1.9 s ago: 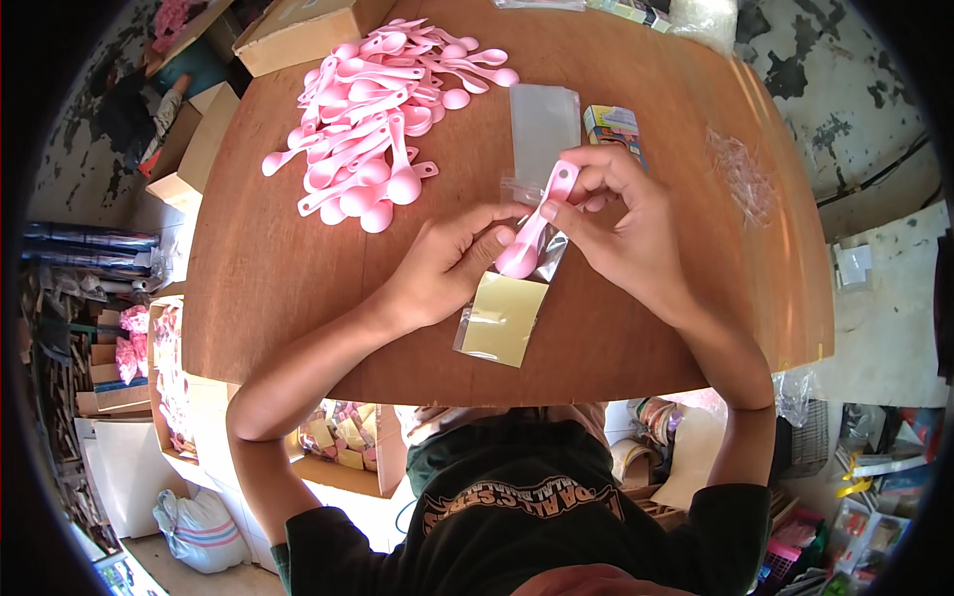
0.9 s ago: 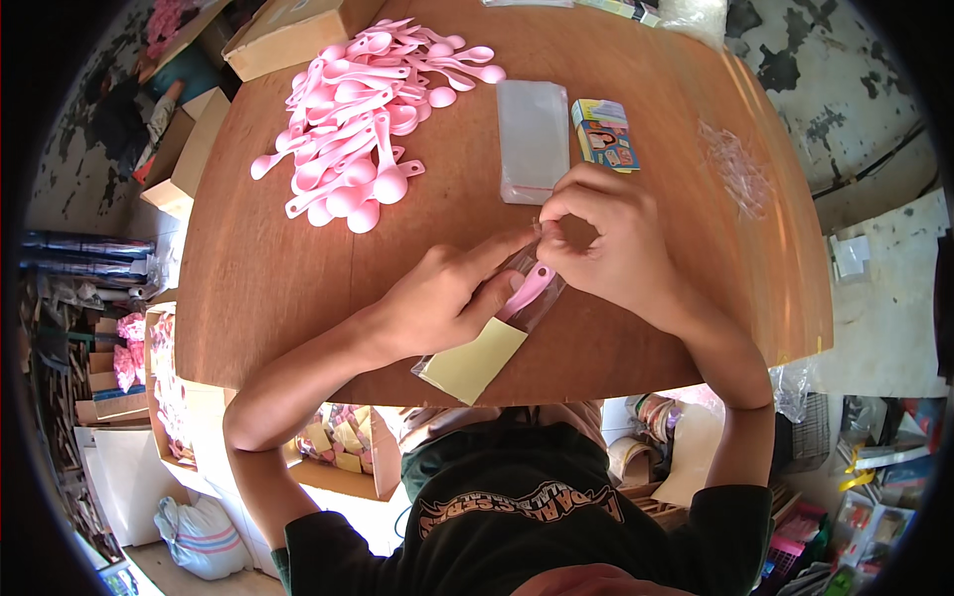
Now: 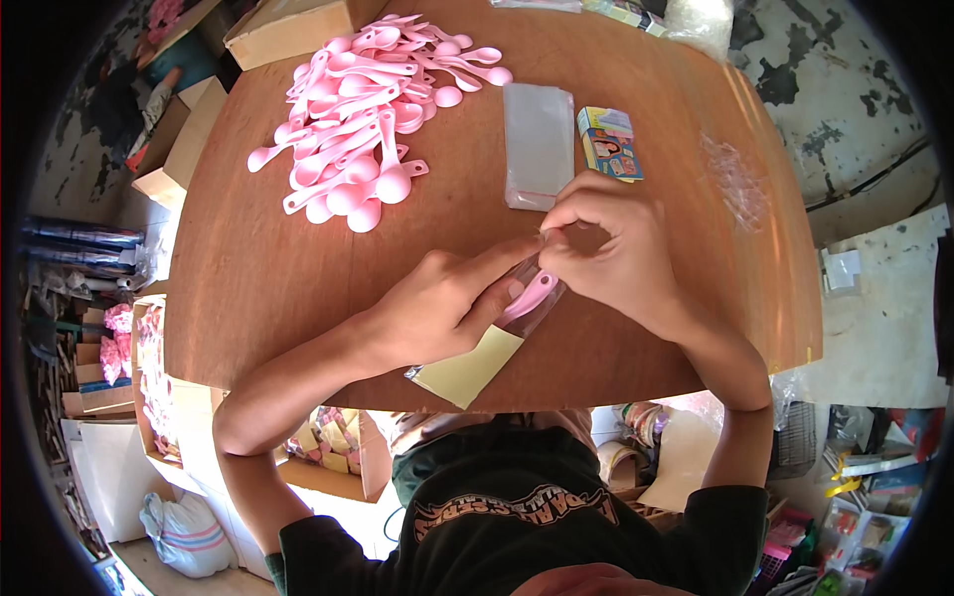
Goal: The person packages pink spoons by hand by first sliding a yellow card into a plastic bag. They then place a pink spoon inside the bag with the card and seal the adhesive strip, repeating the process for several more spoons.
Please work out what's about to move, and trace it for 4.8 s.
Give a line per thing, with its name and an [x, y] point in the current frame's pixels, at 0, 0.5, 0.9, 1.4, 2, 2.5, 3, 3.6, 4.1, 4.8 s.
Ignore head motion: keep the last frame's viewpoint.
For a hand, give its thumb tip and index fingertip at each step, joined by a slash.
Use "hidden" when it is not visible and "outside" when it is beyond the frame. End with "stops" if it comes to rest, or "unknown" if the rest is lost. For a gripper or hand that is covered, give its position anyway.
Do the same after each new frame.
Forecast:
pink plastic spoon: [519, 305] [509, 265] [510, 261] [514, 256] [549, 97] [516, 226] [521, 257] [513, 244] stops
clear plastic bag with yellow card: [489, 332] [501, 273] [503, 266] [509, 257] [556, 80] [515, 218] [520, 261] [512, 268] [507, 271] [503, 274]
left hand: [509, 289]/[535, 245] [481, 228]/[489, 176] [476, 225]/[485, 175] [478, 227]/[483, 171] [481, 237]/[451, 143] [520, 286]/[509, 207] [498, 239]/[511, 219] [476, 216]/[491, 216] [469, 218]/[483, 203] [460, 221]/[479, 215]
right hand: [554, 241]/[558, 235] [729, 160]/[724, 155] [754, 201]/[742, 192] [651, 219]/[636, 185] [575, 52]/[578, 49] [557, 128]/[535, 136] [528, 227]/[518, 221] [541, 220]/[529, 211] [548, 224]/[534, 219] [551, 237]/[536, 234]

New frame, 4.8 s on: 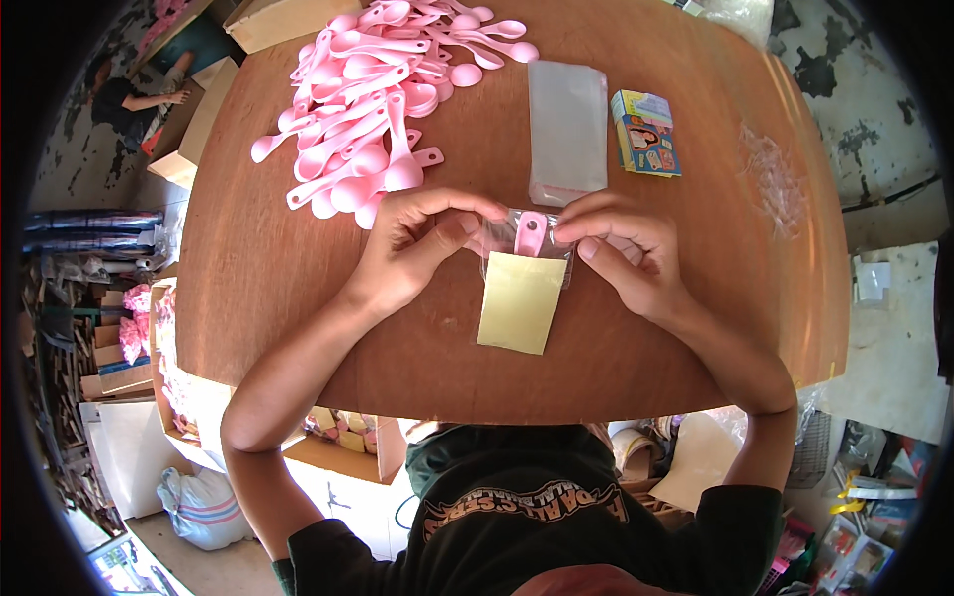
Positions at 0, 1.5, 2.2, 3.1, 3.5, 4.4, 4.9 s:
clear plastic bag: hidden [569, 130] [502, 174] [488, 192] [520, 238] [531, 252] [523, 250]
yellow card: hidden hidden hidden [644, 133] [576, 196] [538, 251] [517, 271]
left hand: [478, 219]/[499, 212] [429, 501]/[446, 467] [495, 218]/[510, 201] [488, 200]/[491, 193] [516, 240]/[522, 228] [536, 275]/[545, 239] [558, 251]/[564, 213]
right hand: [579, 240]/[562, 237] [559, 218]/[571, 183] [572, 244]/[557, 214] [706, 141]/[706, 120] [649, 178]/[643, 164] [586, 230]/[582, 203] [576, 260]/[564, 235]

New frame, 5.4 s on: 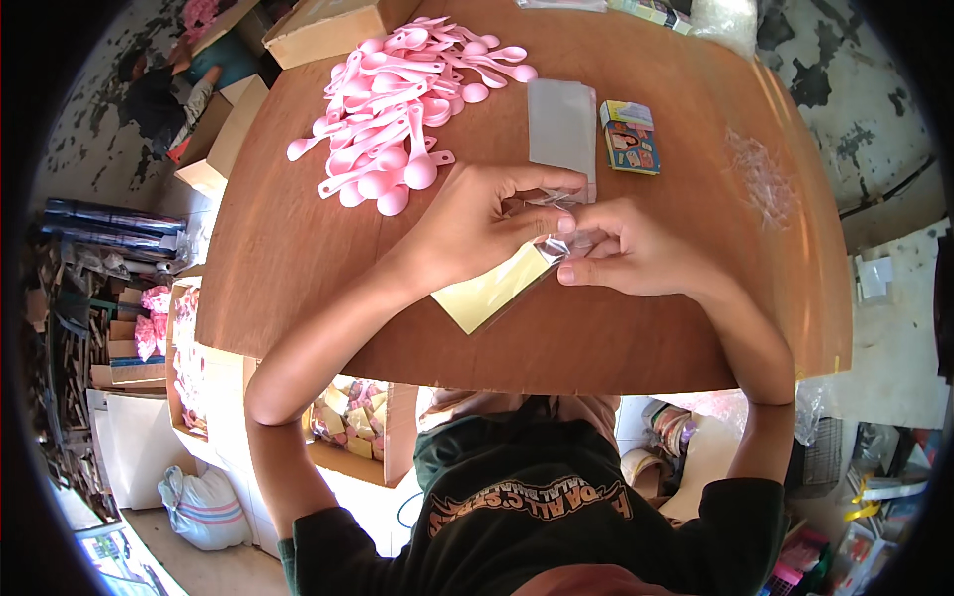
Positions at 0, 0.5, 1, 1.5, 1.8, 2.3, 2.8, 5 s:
clear plastic bag: [516, 265] [496, 248] [491, 243] [497, 245] [494, 243] [492, 246] [491, 260] [499, 235]
yellow card: [490, 285] [463, 279] [465, 272] [470, 273] [466, 273] [466, 273] [469, 283] [476, 285]
pink plastic spoon: [507, 69] [507, 69] [489, 61] [481, 41] [552, 93] [535, 165] [508, 197] [480, 224]
left hand: [564, 222]/[571, 182] [503, 261]/[512, 207] [505, 250]/[514, 206] [510, 250]/[517, 203] [507, 251]/[515, 199] [504, 254]/[509, 192] [509, 264]/[505, 191] [500, 255]/[464, 151]
right hand: [562, 272]/[547, 247] [590, 176]/[582, 173] [499, 56]/[493, 49] [490, 43]/[483, 34] [566, 67]/[574, 41] [563, 136]/[581, 108] [534, 168]/[547, 143] [611, 170]/[605, 146]

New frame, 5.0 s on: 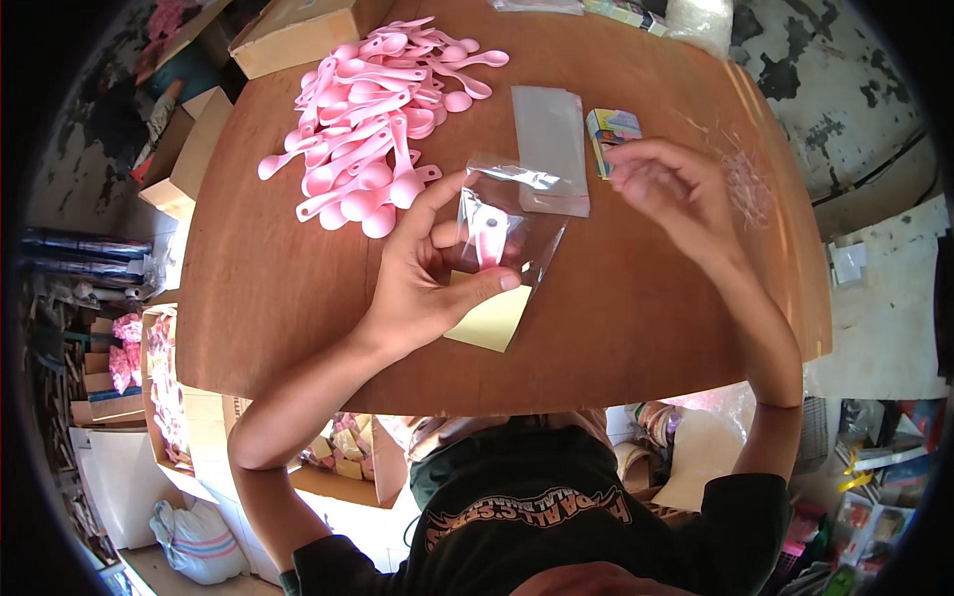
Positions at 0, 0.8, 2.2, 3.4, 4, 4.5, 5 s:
clear plastic bag: [501, 253] [534, 207] [521, 257] [522, 275] [522, 257] hidden hidden
yellow card: [487, 310] [529, 251] [523, 294] [519, 296] [522, 276] hidden hidden
pink plastic spoon: [489, 246] [514, 221] [499, 241] [500, 244] [500, 226] hidden hidden
left hand: [510, 277]/[469, 167] [515, 301]/[497, 177] [483, 226]/[494, 203] [486, 247]/[498, 230] [500, 269]/[500, 198] [405, 480]/[440, 464] [435, 511]/[462, 482]
right hand: [620, 186]/[611, 161] [548, 150]/[545, 151] [559, 220]/[541, 201] [562, 245]/[547, 238] [548, 259]/[542, 214] [606, 198]/[610, 163] [553, 209]/[555, 188]

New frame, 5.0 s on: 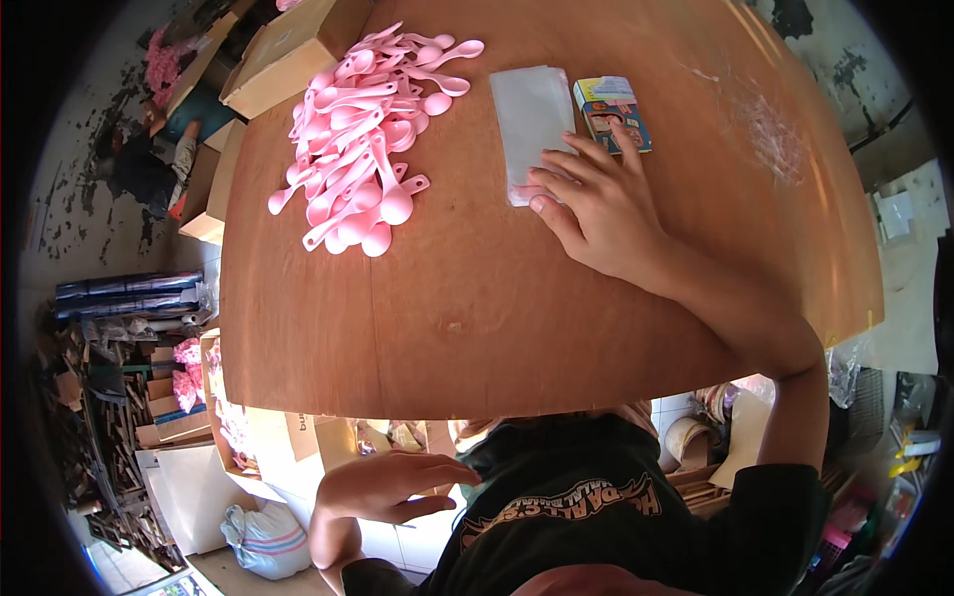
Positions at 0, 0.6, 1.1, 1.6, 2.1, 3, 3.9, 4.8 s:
clear plastic bag: [534, 133] [527, 123] [458, 163] [442, 164] [459, 176] [463, 180] [464, 192] [513, 82]
yellow card: hidden hidden hidden [610, 116] [603, 156] [541, 149] [544, 154] outside
pink plastic spoon: [388, 180] [388, 180] [388, 180] [379, 167] [407, 247] stops
left hand: [454, 507]/[479, 481] [493, 202]/[514, 174] [501, 201]/[504, 190] [494, 188]/[496, 174] [492, 184]/[500, 173] [497, 188]/[505, 180] [497, 195]/[505, 183] [524, 87]/[519, 63]
right hand: [542, 201]/[543, 178] [558, 188]/[555, 159] [582, 186]/[564, 153] [643, 151]/[639, 140] [658, 144]/[661, 139] [601, 138]/[600, 132] [601, 136]/[603, 130] outside

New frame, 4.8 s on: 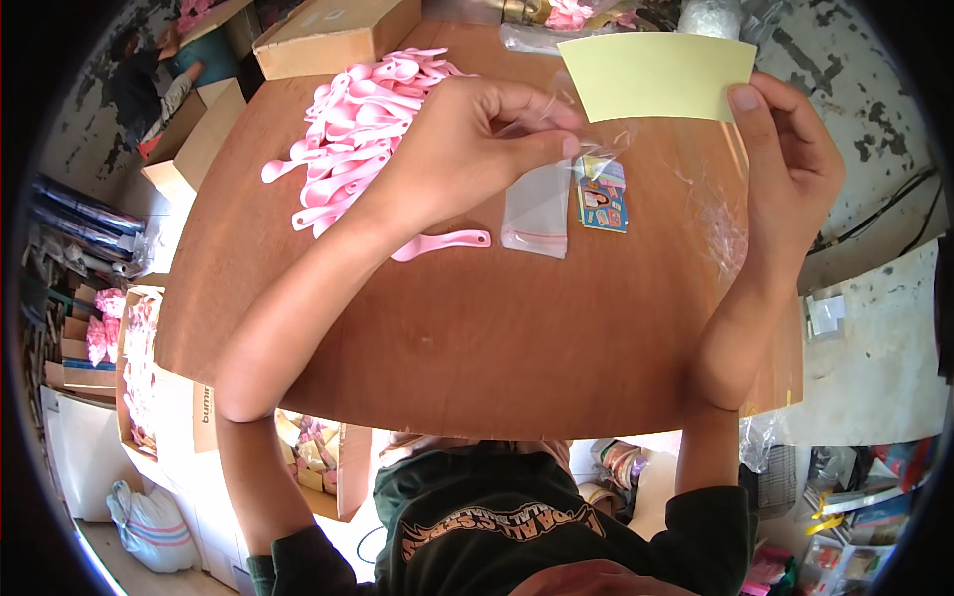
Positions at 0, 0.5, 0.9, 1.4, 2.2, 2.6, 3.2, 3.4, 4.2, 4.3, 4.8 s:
clear plastic bag: [566, 142] [571, 119] [565, 168] [548, 171] [546, 198] [544, 188] [537, 211] [527, 178] [466, 104] [471, 103] [521, 157]
yellow card: [657, 79] [637, 125] [564, 176] [540, 190] [524, 223] [524, 217] [512, 238] [494, 226] [423, 160] [427, 163] [464, 213]
pink plastic spoon: [438, 241] [438, 241] [438, 241] [438, 241] [438, 241] [438, 241] [438, 241] [438, 241] [473, 246] [558, 199] [619, 122]
left hand: [569, 148]/[566, 127] [590, 150]/[590, 102] [595, 154]/[596, 114] [583, 161]/[589, 124] [590, 148]/[596, 130] [591, 136]/[599, 113] [608, 143]/[611, 131] [596, 176]/[606, 132] [468, 124]/[492, 80] [475, 130]/[497, 83] [534, 209]/[553, 109]
right hand: [727, 86]/[728, 74] [710, 117]/[703, 108] [632, 147]/[627, 132] [606, 187]/[591, 152] [586, 214]/[573, 185] [580, 191]/[571, 173] [576, 206]/[556, 192] [573, 194]/[553, 184] [513, 231]/[508, 222] [583, 169]/[566, 148] [655, 103]/[644, 77]

